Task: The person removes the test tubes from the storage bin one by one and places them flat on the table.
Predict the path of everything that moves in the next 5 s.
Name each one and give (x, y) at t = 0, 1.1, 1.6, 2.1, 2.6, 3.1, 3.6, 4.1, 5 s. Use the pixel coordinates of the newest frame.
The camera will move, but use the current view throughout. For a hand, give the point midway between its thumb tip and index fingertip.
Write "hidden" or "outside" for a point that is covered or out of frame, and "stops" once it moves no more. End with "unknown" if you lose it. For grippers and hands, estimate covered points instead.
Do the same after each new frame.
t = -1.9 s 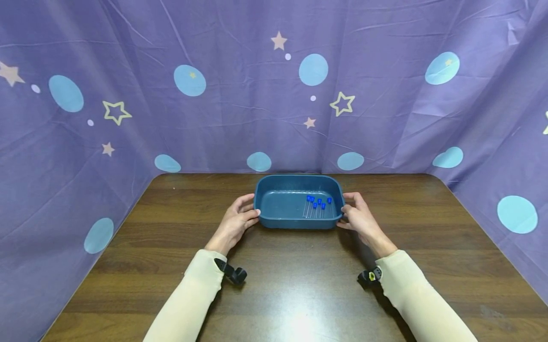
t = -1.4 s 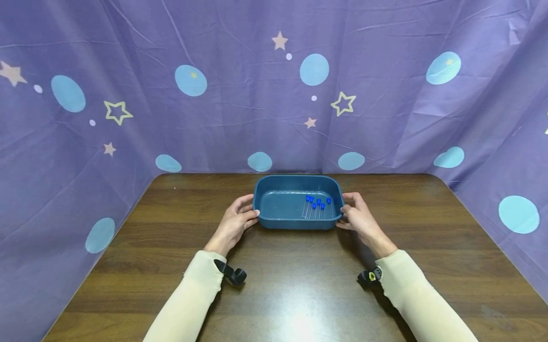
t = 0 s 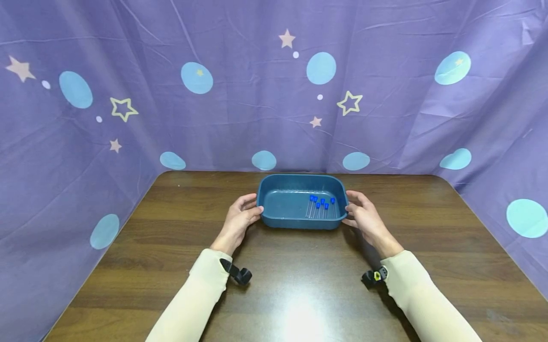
left hand: (253, 202) (255, 193) (271, 190) (282, 192) (293, 192) (297, 193) (302, 196) stops

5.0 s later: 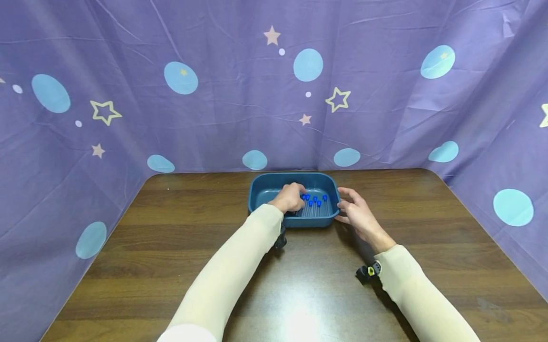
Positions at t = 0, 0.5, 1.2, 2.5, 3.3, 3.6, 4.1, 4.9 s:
clear test tube with blue cap: (302, 204) (301, 205) (302, 205) (297, 200) (286, 197) (281, 197) (274, 196) (252, 193)
left hand: (297, 197) (297, 198) (297, 199) (295, 197) (283, 193) (279, 194) (271, 192) (248, 190)

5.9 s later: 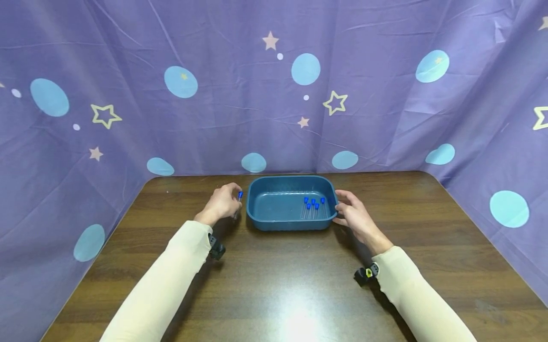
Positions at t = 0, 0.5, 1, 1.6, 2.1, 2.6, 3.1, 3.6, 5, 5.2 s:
left hand: (234, 197) (232, 202) (231, 205) (230, 205) (231, 205) (230, 204) (228, 204) (229, 204) (242, 197) (247, 196)

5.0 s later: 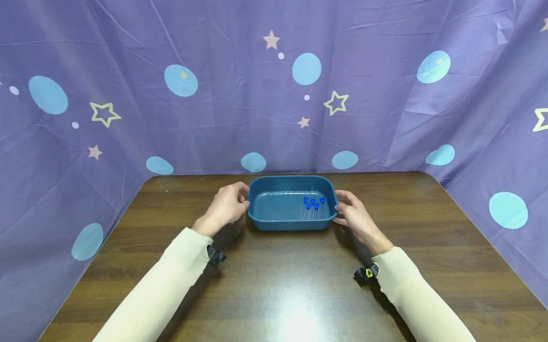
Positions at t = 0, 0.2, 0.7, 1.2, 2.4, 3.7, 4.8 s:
left hand: (242, 196) (247, 196) (257, 197) (266, 197) (282, 198) (293, 201) (295, 201)

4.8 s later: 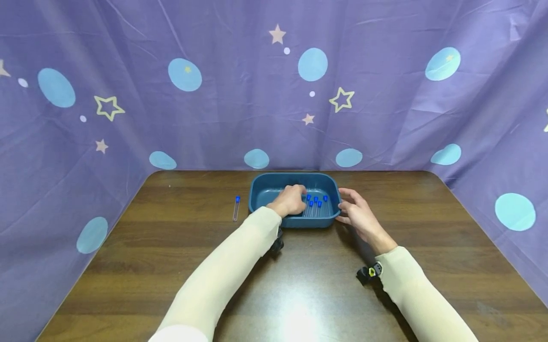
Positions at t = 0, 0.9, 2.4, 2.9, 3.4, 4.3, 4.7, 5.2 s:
clear test tube with blue cap: (307, 206) (308, 206) (307, 205) (306, 205) (306, 204) (302, 198) (299, 197) (293, 197)

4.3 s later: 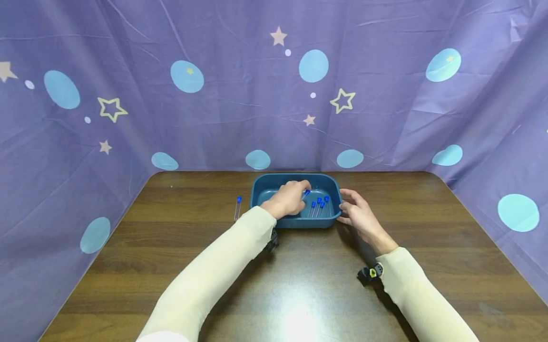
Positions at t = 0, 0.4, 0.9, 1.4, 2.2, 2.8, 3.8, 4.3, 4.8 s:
clear test tube with blue cap: (303, 199) (300, 198) (294, 198) (288, 197) (273, 195) (261, 195) (241, 198) (236, 202) (233, 205)
left hand: (300, 195) (298, 195) (291, 195) (286, 194) (270, 192) (257, 192) (237, 196) (231, 199) (227, 200)

